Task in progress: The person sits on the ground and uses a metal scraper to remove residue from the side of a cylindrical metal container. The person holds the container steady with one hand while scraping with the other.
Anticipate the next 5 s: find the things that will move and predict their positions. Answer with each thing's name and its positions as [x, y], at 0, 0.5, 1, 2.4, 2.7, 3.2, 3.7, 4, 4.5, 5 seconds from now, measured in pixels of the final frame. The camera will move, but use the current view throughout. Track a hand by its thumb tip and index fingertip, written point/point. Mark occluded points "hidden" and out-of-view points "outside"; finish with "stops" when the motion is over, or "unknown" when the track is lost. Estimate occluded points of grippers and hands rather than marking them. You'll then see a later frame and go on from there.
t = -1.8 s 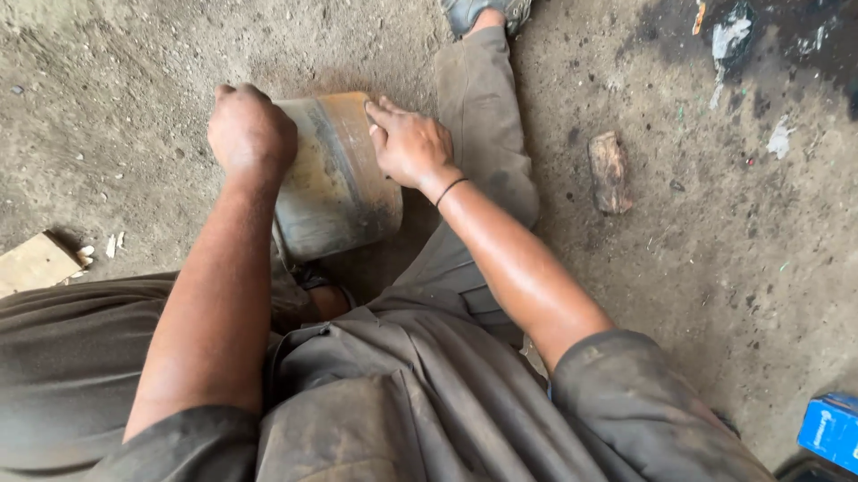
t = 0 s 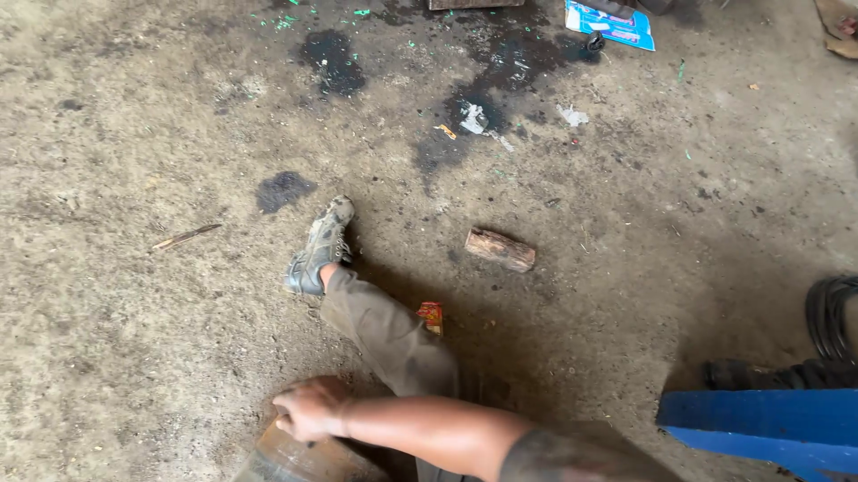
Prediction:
small flat scraper: hidden [305, 414] [312, 436] [304, 473] [293, 463] [283, 451] [273, 439] [298, 464] [286, 455] [271, 447]
right hand: [284, 429]/[291, 420] [305, 436]/[314, 395] [306, 446]/[310, 408] outside/[289, 443] [292, 479]/[295, 448] [274, 459]/[282, 432] [260, 457]/[266, 435] [281, 476]/[281, 454] [270, 468]/[274, 448] [257, 461]/[262, 442]

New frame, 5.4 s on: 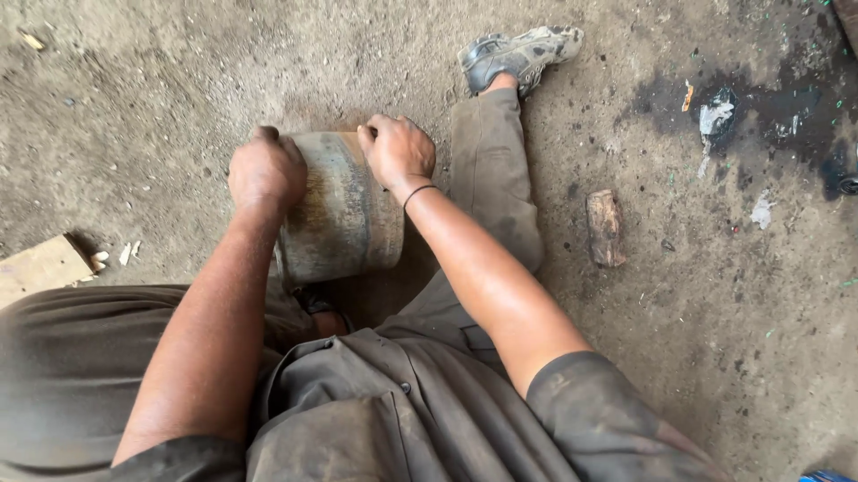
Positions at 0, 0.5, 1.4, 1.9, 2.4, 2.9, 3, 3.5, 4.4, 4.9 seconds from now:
rusty cylindrical metal container: [337, 206] [336, 203] [333, 203] [333, 204] [336, 205] [334, 207] [331, 208] [319, 203] [293, 211] [294, 211]
small flat scraper: [371, 137] [368, 140] [380, 191] [398, 196] [406, 200] [396, 211] [396, 186] [385, 182] [383, 209] [377, 189]
left hand: [284, 136]/[271, 133] [284, 136]/[271, 134] [282, 136]/[274, 135] [282, 136]/[274, 132] [283, 138]/[278, 133] [280, 137]/[278, 134] [280, 138]/[278, 132] [267, 135]/[264, 128] [234, 158]/[240, 148] [232, 151]/[240, 144]
right hand: [363, 132]/[372, 136] [359, 138]/[369, 139] [365, 196]/[372, 184] [382, 197]/[388, 190] [390, 202]/[395, 191] [389, 204]/[393, 193] [385, 176]/[389, 171] [380, 180]/[385, 172] [369, 204]/[373, 198] [365, 187]/[368, 183]

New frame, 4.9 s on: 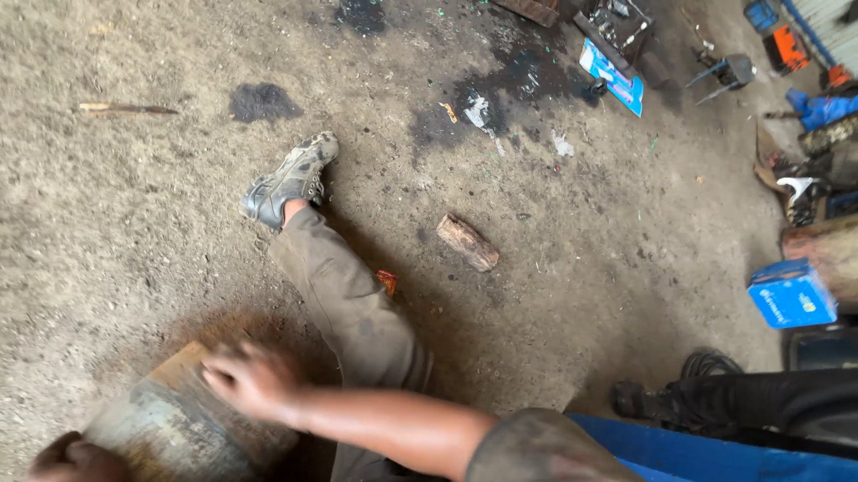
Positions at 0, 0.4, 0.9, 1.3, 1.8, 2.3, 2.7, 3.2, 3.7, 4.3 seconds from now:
rusty cylindrical metal container: [181, 428] [191, 430] [189, 437] [184, 437] [182, 436] [195, 433] [194, 423] [193, 423] [195, 421] [195, 416]
small flat scraper: [223, 361] [209, 336] [207, 346] [247, 371] [241, 371] [247, 359] [219, 351] [222, 354] [225, 351] [216, 348]
left hand: [64, 437]/[70, 422] [92, 433]/[91, 427] [94, 430]/[83, 427] [87, 426]/[82, 423] [75, 424]/[75, 423] [93, 410]/[80, 414] [83, 414]/[79, 411] [81, 414]/[80, 409] [74, 418]/[80, 412] [72, 419]/[77, 410]
right hand: [208, 372]/[212, 363] [201, 336]/[206, 337] [201, 348]/[206, 347] [234, 390]/[230, 375] [230, 388]/[227, 372] [230, 375]/[227, 360] [189, 333]/[194, 326] [186, 332]/[199, 335] [188, 330]/[201, 330] [183, 329]/[190, 326]

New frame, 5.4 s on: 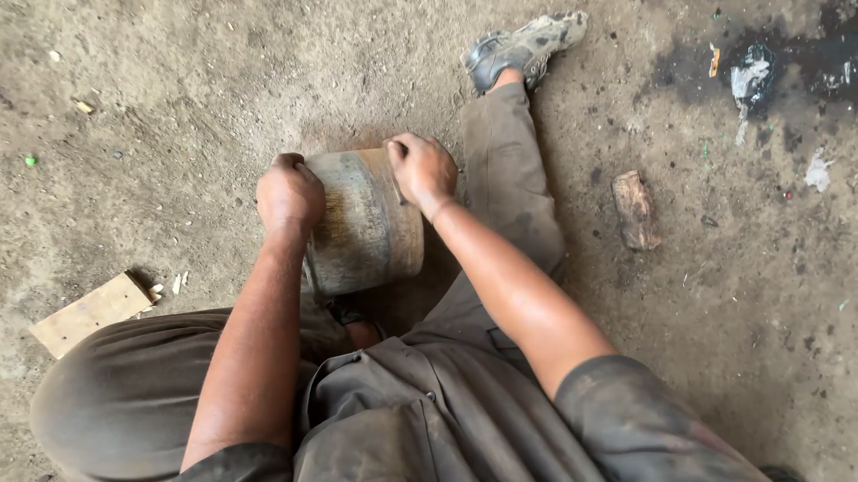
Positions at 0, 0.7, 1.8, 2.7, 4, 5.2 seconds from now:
rusty cylindrical metal container: [362, 220] [412, 188] [352, 201] stops
small flat scraper: [399, 177] [451, 147] hidden hidden hidden hidden
left hand: [297, 168]/[299, 164] [358, 132]/[357, 125] [320, 185]/[316, 179] [301, 176]/[291, 147] [287, 149]/[289, 145] [275, 152]/[286, 133]
right hand: [389, 150]/[391, 150] [438, 115]/[444, 109] [373, 203]/[381, 174] [375, 252]/[394, 185] [330, 175]/[353, 133] [296, 222]/[303, 149]

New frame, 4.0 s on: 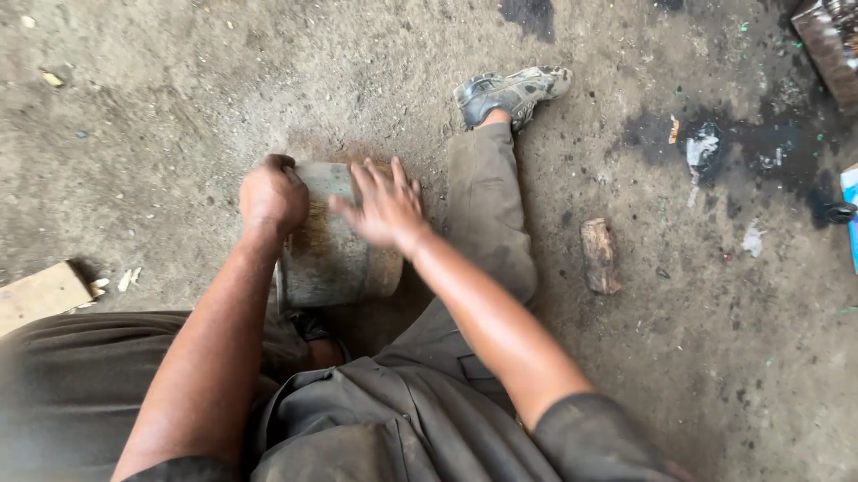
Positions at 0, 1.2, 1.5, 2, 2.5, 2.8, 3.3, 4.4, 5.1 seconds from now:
small flat scraper: hidden hidden hidden hidden hidden hidden hidden [354, 210] [360, 191]
left hand: [287, 170]/[289, 165] [274, 170]/[287, 153] [270, 167]/[286, 150] [270, 167]/[288, 152] [270, 169]/[290, 160] [267, 168]/[285, 158] [270, 168]/[288, 160] [278, 173]/[291, 170] [282, 169]/[298, 169]
right hand: [328, 204]/[357, 163] [286, 247]/[304, 174] [291, 281]/[306, 204] [272, 279]/[304, 199] [268, 267]/[305, 190] [304, 321]/[321, 240] [303, 323]/[313, 236] [350, 199]/[356, 167] [361, 199]/[363, 168]

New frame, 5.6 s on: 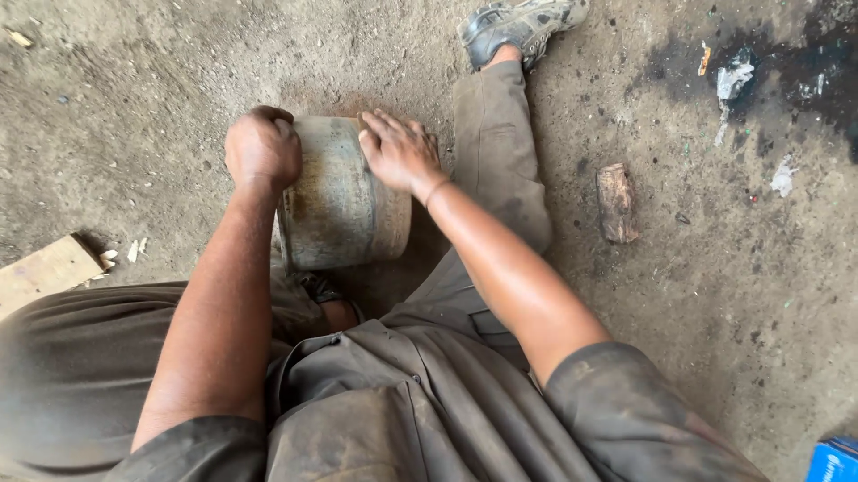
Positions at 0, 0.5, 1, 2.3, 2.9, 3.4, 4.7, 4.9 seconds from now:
small flat scraper: [366, 137] [356, 145] [357, 137] [385, 161] [402, 170] [388, 140] [378, 129] [377, 128]
left hand: [279, 125]/[292, 124] [276, 125]/[289, 123] [275, 124]/[287, 122] [278, 121]/[285, 122] [279, 123]/[272, 119] [282, 122]/[278, 120] [290, 126]/[290, 125] [288, 125]/[289, 124]
right hand: [361, 136]/[365, 110] [354, 124]/[358, 107] [355, 132]/[359, 111] [377, 180]/[380, 141] [380, 207]/[387, 159] [375, 174]/[387, 132] [374, 145]/[390, 116] [365, 127]/[380, 105]

